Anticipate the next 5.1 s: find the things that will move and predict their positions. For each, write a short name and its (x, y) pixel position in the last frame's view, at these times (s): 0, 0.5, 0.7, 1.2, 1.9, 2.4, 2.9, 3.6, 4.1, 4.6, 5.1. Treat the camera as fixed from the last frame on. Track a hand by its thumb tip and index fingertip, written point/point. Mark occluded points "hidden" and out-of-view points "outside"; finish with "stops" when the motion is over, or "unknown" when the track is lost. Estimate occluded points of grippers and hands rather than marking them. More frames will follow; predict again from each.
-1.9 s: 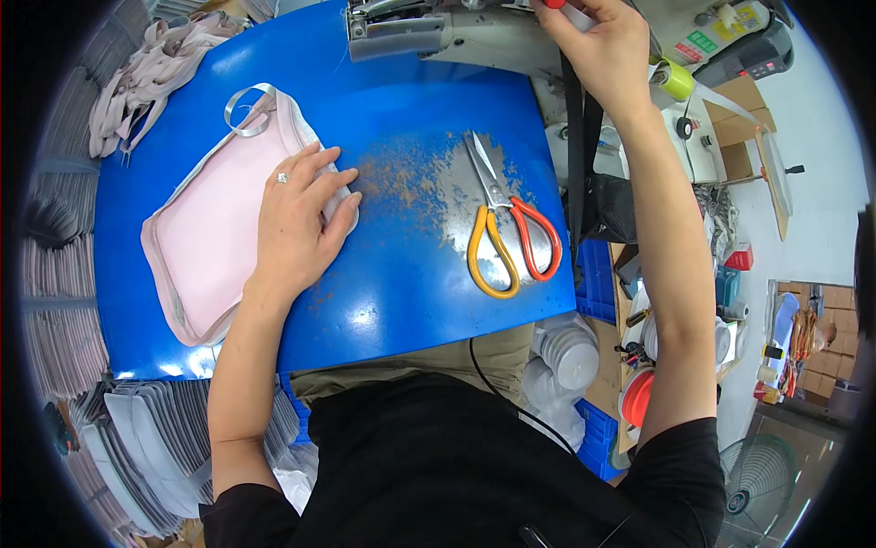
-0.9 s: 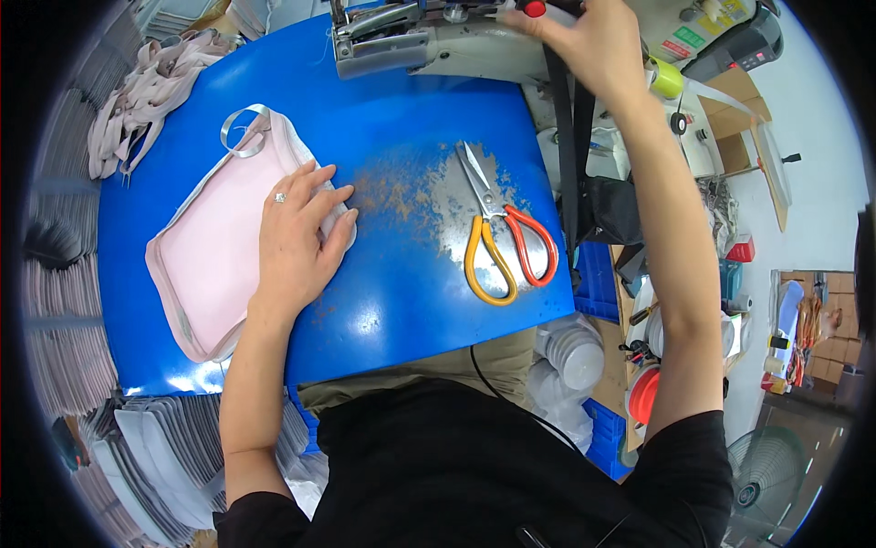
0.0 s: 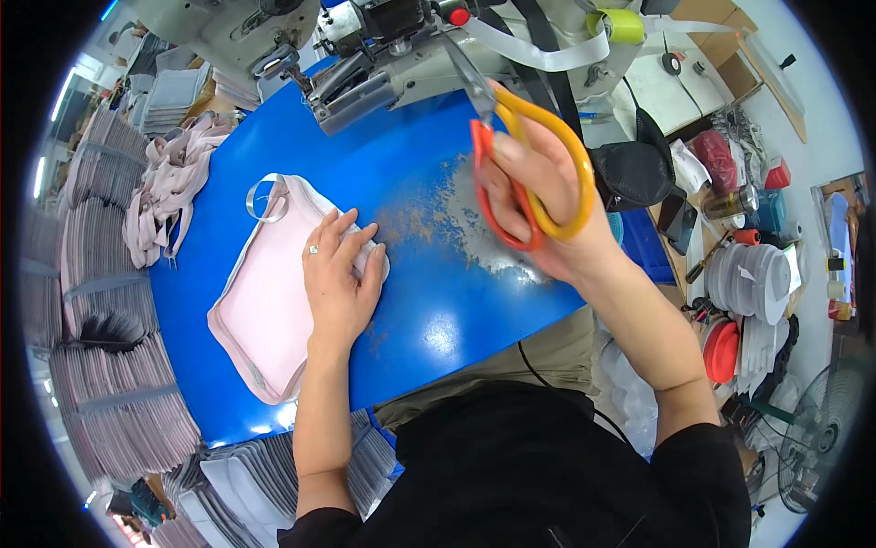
scissors with red and yellow handles: (504, 137) (480, 123) (483, 123) (484, 127) (475, 132) (425, 159) (412, 168) (443, 237) stops
light gray binding tape: (527, 55) (527, 55) (527, 55) (527, 55) (527, 55) (527, 55) (527, 55) (512, 13) (500, 13) (498, 16) (495, 21)
right hand: (504, 149)/(477, 106) (480, 120)/(473, 145) (486, 120)/(479, 143) (484, 128)/(484, 132) (484, 129)/(474, 129) (422, 168)/(412, 171) (403, 177)/(383, 156) (462, 252)/(447, 211) (491, 24)/outside (485, 11)/outside (477, 23)/(495, 17)

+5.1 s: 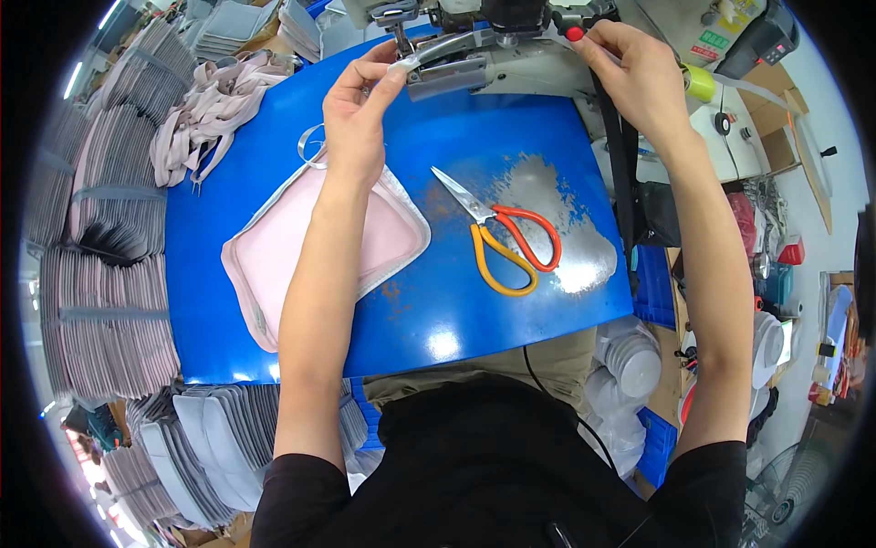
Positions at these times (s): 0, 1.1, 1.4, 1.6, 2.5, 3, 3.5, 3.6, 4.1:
pink fabric pouch piece: (301, 247) (301, 247) (301, 247) (301, 247) (301, 247) (301, 247) (333, 282) (338, 281) (319, 305)
gray-blue fabric panel: hidden hidden hidden hidden hidden hidden (156, 477) (156, 477) (164, 495)
light gray binding tape: (600, 47) (576, 43) (587, 39) (581, 50) (626, 66) (625, 78) stops
left hand: (400, 73)/(401, 75) (388, 73)/(385, 73) (387, 73)/(384, 75) (388, 75)/(386, 75) (405, 71)/(402, 73) (421, 68)/(410, 83) (400, 298)/(382, 239) (412, 302)/(396, 240) (176, 445)/(153, 444)
right hand: (578, 42)/(592, 41) (566, 38)/(586, 55) (590, 6)/(594, 16) (585, 39)/(588, 51) (613, 54)/(620, 44) (519, 255)/(515, 211) (438, 202)/(422, 158) (411, 193)/(392, 168) (423, 261)/(375, 247)

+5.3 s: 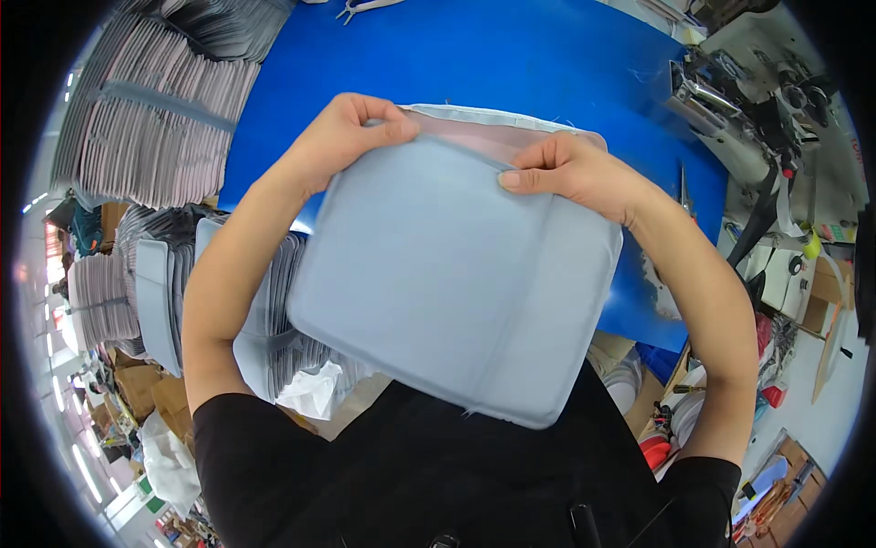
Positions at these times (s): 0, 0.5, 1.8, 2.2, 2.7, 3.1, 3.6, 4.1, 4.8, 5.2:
pink fabric pouch piece: (486, 134) (459, 104) (514, 175) (512, 137) hidden hidden hidden hidden hidden hidden
gray-blue fabric panel: (452, 281) (474, 201) (516, 266) (600, 229) (675, 143) (673, 120) (654, 111) (663, 102) (728, 100) (715, 37)
left hand: (416, 132)/(410, 145) (413, 100)/(408, 101) (438, 181)/(402, 186) (483, 96)/(453, 95) (637, 37)/(616, 22) (651, 36)/(639, 27) (669, 39)/(672, 31) (652, 15)/outside (664, 154)/(680, 155) (672, 107)/(685, 108)
right hand: (506, 190)/(510, 193) (504, 134)/(515, 129) (598, 221)/(648, 224) (617, 210)/(623, 201) (656, 158)/(639, 171) (657, 145)/(643, 157) (684, 117)/(660, 121) (682, 105)/(658, 104) (657, 150)/(649, 142) (672, 104)/(660, 98)

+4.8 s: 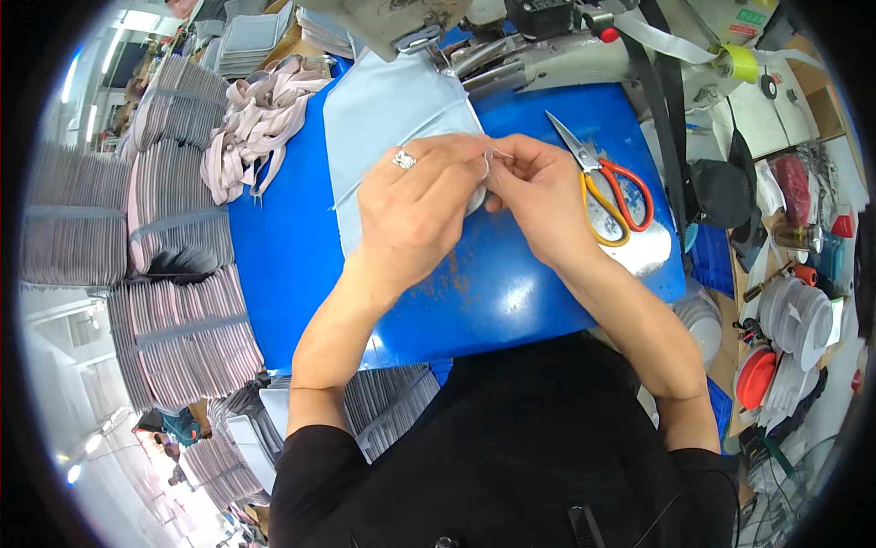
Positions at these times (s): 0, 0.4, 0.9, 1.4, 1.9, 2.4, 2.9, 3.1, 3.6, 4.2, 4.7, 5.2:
pink fabric pouch piece: hidden hidden (404, 155) (423, 146) (378, 166) (415, 190) (398, 179) (400, 181) (480, 242) hidden hidden (411, 141)
gray-blue fabric panel: (390, 123) (343, 94) (345, 91) (367, 100) (346, 85) (372, 91) (401, 82) (401, 75) (368, 145) (399, 173) (353, 120) (366, 122)
left hand: (465, 175)/(472, 166) (448, 120)/(455, 110) (410, 125)/(405, 102) (422, 141)/(400, 132) (463, 199)/(467, 186) (394, 159)/(438, 115) (332, 123)/(394, 94) (350, 121)/(386, 92) (467, 152)/(481, 118) (484, 218)/(495, 202) (448, 140)/(462, 119) (423, 180)/(435, 147)
right hand: (475, 164)/(470, 160) (460, 106)/(453, 109) (443, 89)/(450, 94) (449, 87)/(451, 98) (442, 121)/(450, 115) (455, 126)/(446, 113) (456, 123)/(449, 109) (455, 113)/(449, 101) (474, 128)/(465, 112) (501, 198)/(490, 183) (462, 113)/(455, 107) (446, 111)/(451, 101)

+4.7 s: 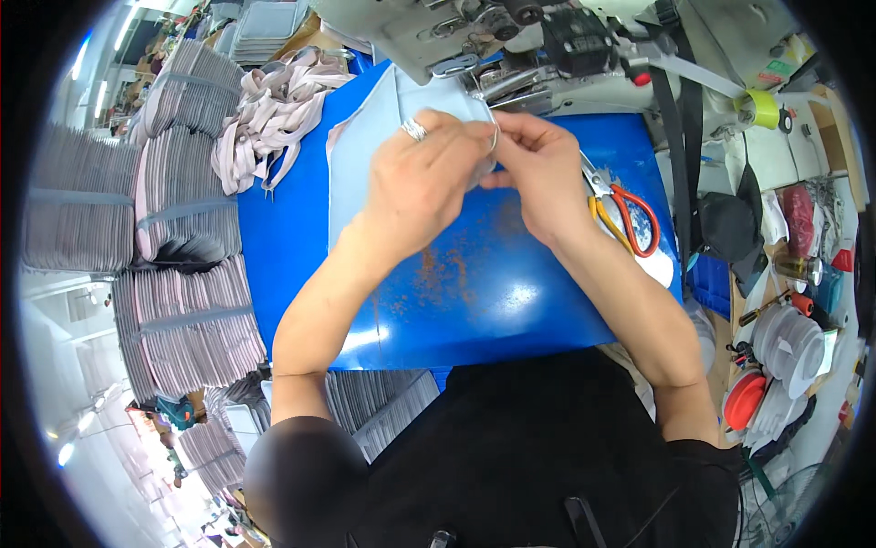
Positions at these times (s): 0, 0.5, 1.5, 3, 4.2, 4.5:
pink fabric pouch piece: hidden (432, 154) (412, 230) hidden hidden (420, 184)
gray-blue fabric panel: (376, 130) (388, 131) (436, 94) (443, 204) (369, 121) (413, 113)
left hand: (470, 159)/(486, 141) (440, 192)/(455, 161) (391, 148)/(440, 108) (531, 302)/(549, 278) (464, 149)/(490, 124) (367, 178)/(415, 119)
right hand: (485, 131)/(478, 123) (469, 126)/(474, 116) (479, 124)/(471, 116) (538, 275)/(527, 237) (484, 122)/(477, 117) (458, 121)/(474, 110)

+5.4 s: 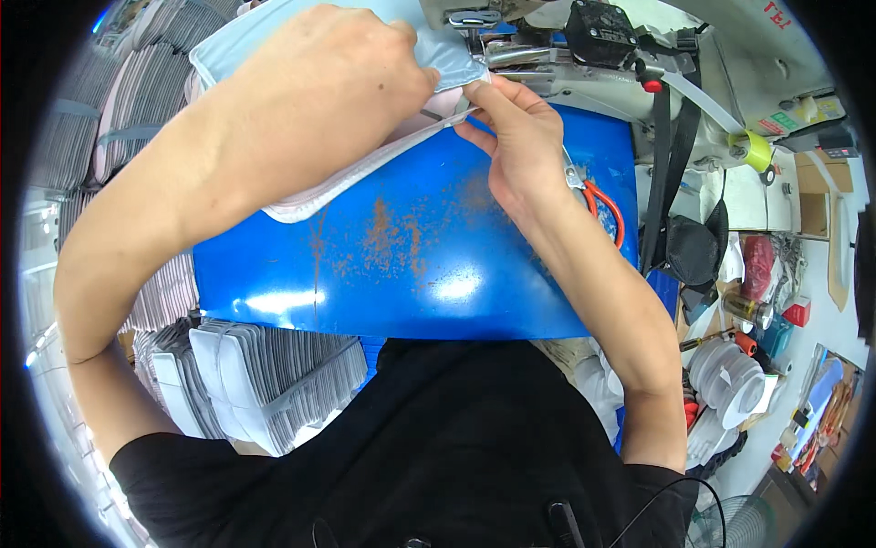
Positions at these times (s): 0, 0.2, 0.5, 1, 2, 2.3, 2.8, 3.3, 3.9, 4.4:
pink fabric pouch piece: (411, 130) (445, 112) (417, 251) (477, 229) (459, 148) (453, 124) (425, 131) (426, 117) hidden hidden
gray-blue fabric panel: (294, 34) (266, 51) (307, 97) (346, 123) (342, 91) (331, 83) (366, 52) (307, 49) (288, 91) (317, 125)
left hand: (383, 92)/(433, 68) (389, 107)/(433, 74) (435, 144)/(461, 95) (475, 135)/(476, 114) (461, 133)/(485, 115) (447, 99)/(474, 64) (393, 112)/(461, 86) (408, 87)/(461, 69) (435, 93)/(459, 72) (454, 113)/(457, 93)
right hand: (471, 87)/(470, 82) (467, 87)/(466, 82) (479, 93)/(476, 85) (481, 98)/(472, 90) (483, 104)/(465, 93) (471, 93)/(466, 81) (470, 110)/(472, 97) (462, 92)/(464, 87) (470, 84)/(466, 84) (473, 87)/(471, 83)

